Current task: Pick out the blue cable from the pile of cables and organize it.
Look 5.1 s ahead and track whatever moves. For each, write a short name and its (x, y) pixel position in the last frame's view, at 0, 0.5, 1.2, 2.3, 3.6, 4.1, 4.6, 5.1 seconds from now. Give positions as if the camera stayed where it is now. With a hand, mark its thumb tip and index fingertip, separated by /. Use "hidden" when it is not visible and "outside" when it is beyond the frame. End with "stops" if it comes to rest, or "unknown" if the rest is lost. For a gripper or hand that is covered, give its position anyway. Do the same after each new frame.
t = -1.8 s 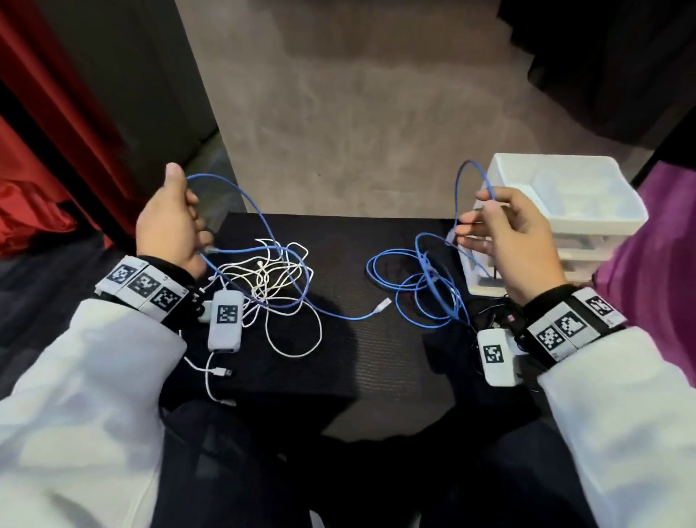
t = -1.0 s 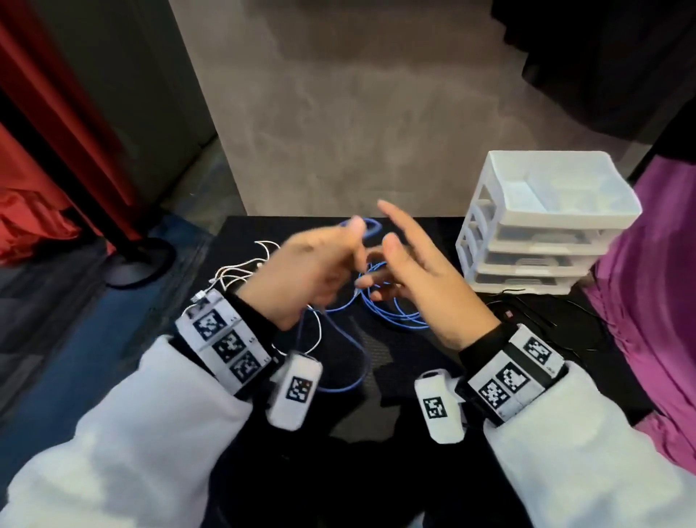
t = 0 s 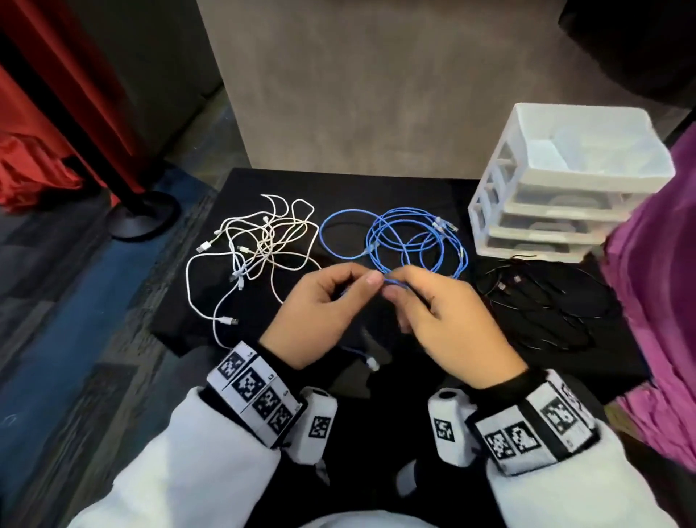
short blue network cable: (375, 278) (411, 304) (423, 285) (415, 338) (356, 315) (392, 310) (304, 246) (375, 316)
left hand: (371, 280)/(384, 292) (340, 325)/(345, 349) (350, 309)/(355, 327) (393, 323)/(399, 326) (332, 267)/(343, 282) (377, 302)/(387, 334) (311, 250)/(325, 250) (359, 295)/(367, 317)
right hand: (385, 293)/(375, 288) (450, 338)/(460, 296) (476, 305)/(464, 312) (419, 300)/(408, 303) (362, 380)/(363, 391) (408, 290)/(439, 307) (355, 352)/(359, 360) (402, 290)/(404, 307)

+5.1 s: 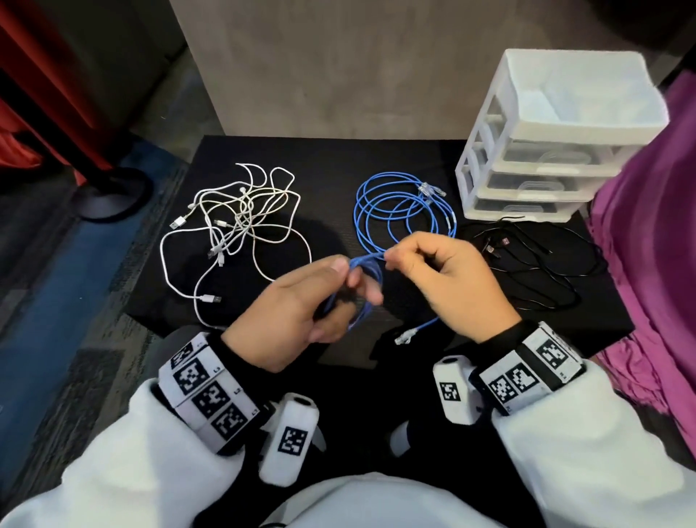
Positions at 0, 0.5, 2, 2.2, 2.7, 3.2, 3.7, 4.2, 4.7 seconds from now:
short blue network cable: (361, 283) (339, 261) (341, 250) (347, 250) (369, 256) (388, 302) (385, 297) (385, 295) (370, 296)
left hand: (343, 262)/(353, 285) (309, 236)/(312, 251) (306, 225)/(326, 242) (308, 230)/(329, 243) (326, 243)/(348, 254) (365, 261)/(381, 294) (363, 263)/(375, 289) (373, 262)/(372, 267) (359, 258)/(359, 267)
right hand: (389, 255)/(391, 273) (398, 303)/(392, 307) (376, 306)/(369, 313) (412, 274)/(415, 263) (373, 293)/(371, 251) (406, 233)/(413, 226) (386, 267)/(372, 288) (399, 278)/(381, 268) (390, 287)/(370, 283)

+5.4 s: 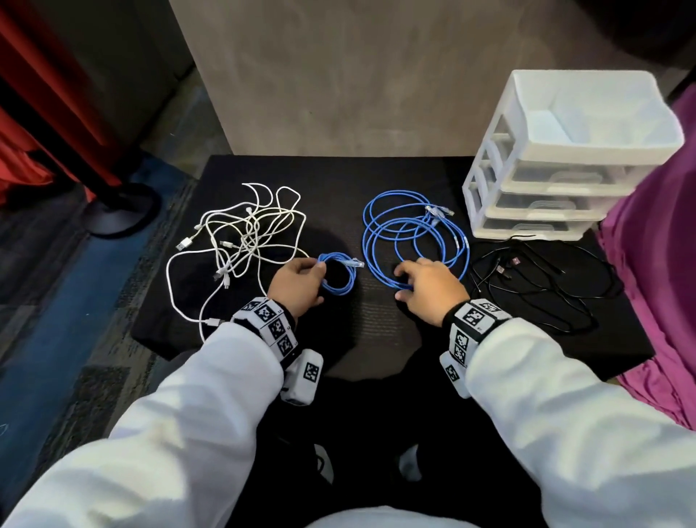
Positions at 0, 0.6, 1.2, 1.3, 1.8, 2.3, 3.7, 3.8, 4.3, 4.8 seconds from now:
long blue network cable: (415, 248) (473, 158) (522, 99) (588, 37) (503, 155) (437, 251) (398, 250) (392, 255) (394, 288) (381, 269)
thin blue network cable: (405, 224) (405, 224) (396, 228) (405, 235) (394, 243) stops
left hand: (325, 260)/(322, 265) (348, 231)/(343, 216) (427, 257)/(420, 219) (425, 249)/(416, 218) (382, 187)/(422, 201) (355, 263)/(373, 270) (348, 257)/(361, 254) (345, 254)/(359, 249) (340, 244)/(354, 254) (272, 238)/(282, 244)
right hand: (399, 295)/(398, 280) (504, 143)/(501, 145) (565, 111)/(575, 119) (642, 57)/(653, 68) (576, 147)/(567, 151) (516, 214)/(507, 225) (431, 258)/(419, 265) (421, 275)/(411, 285) (429, 267)/(421, 228) (482, 229)/(482, 218)

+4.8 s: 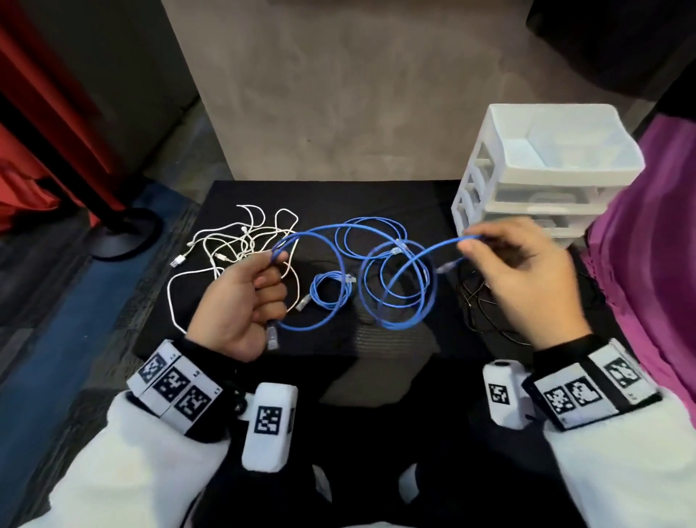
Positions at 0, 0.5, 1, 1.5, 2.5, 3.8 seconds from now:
long blue network cable: (370, 278) (347, 300) (391, 350) (405, 335) (393, 351) (392, 382)
left hand: (272, 255)/(281, 260) (277, 252)/(287, 258) (368, 286)/(377, 276) (345, 274)/(346, 271) (355, 277)/(360, 310) (381, 306)/(386, 333)
right hand: (464, 244)/(465, 234) (422, 305)/(425, 334) (402, 267)/(389, 257) (452, 262)/(433, 262) (426, 267)/(450, 298) (385, 333)/(397, 348)

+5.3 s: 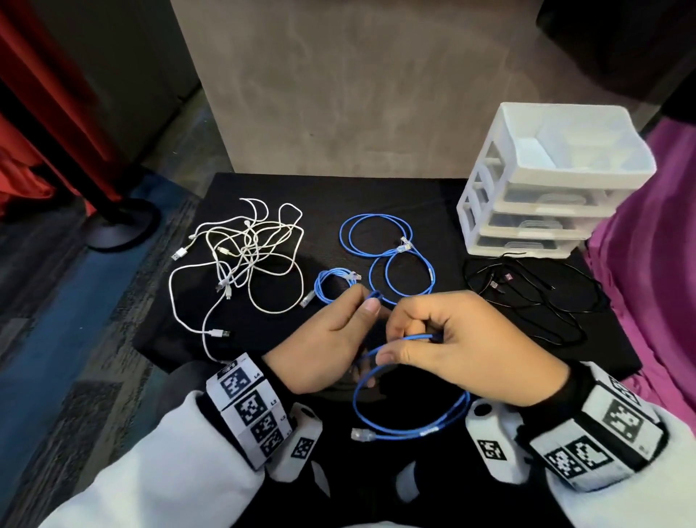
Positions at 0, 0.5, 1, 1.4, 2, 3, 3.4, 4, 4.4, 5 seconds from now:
long blue network cable: (405, 381) (414, 356) (396, 351) (393, 331) (339, 287) (353, 346) (324, 272) (390, 355) (397, 357) (403, 318)
left hand: (378, 300)/(379, 321) (385, 290)/(387, 328) (371, 282)/(391, 302) (337, 267)/(338, 288) (304, 238)/(321, 253) (342, 303)/(351, 337) (285, 231)/(303, 247) (379, 316)/(378, 350) (375, 311)/(388, 341) (367, 288)/(391, 311)
right hand: (379, 355)/(402, 350) (388, 307)/(416, 308) (389, 276)/(396, 297) (407, 311)/(408, 316) (373, 391)/(362, 383) (492, 214)/(494, 241) (395, 337)/(414, 348) (381, 336)/(410, 330) (388, 313)/(389, 324) (412, 276)/(408, 286)

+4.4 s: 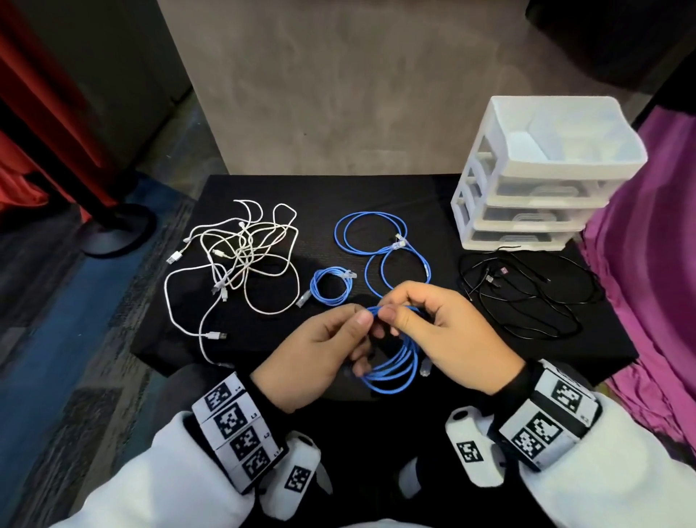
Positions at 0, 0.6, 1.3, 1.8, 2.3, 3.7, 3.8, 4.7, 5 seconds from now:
long blue network cable: (391, 354) (396, 315) (388, 321) (376, 317) (341, 286) (386, 293) (386, 295) (393, 296) (385, 314)
left hand: (368, 309)/(381, 338) (360, 286)/(385, 308) (351, 286)/(366, 315) (340, 281)/(355, 310) (315, 261)/(326, 288) (339, 264)/(361, 286) (340, 265)/(364, 287) (356, 274)/(376, 290) (359, 298)/(363, 301)
right hand: (381, 310)/(382, 322) (404, 272)/(400, 283) (406, 275)/(395, 281) (371, 327)/(373, 314) (360, 315)/(377, 326) (407, 292)/(409, 282) (407, 290)/(410, 281) (400, 303)/(395, 282) (400, 310)/(393, 300)

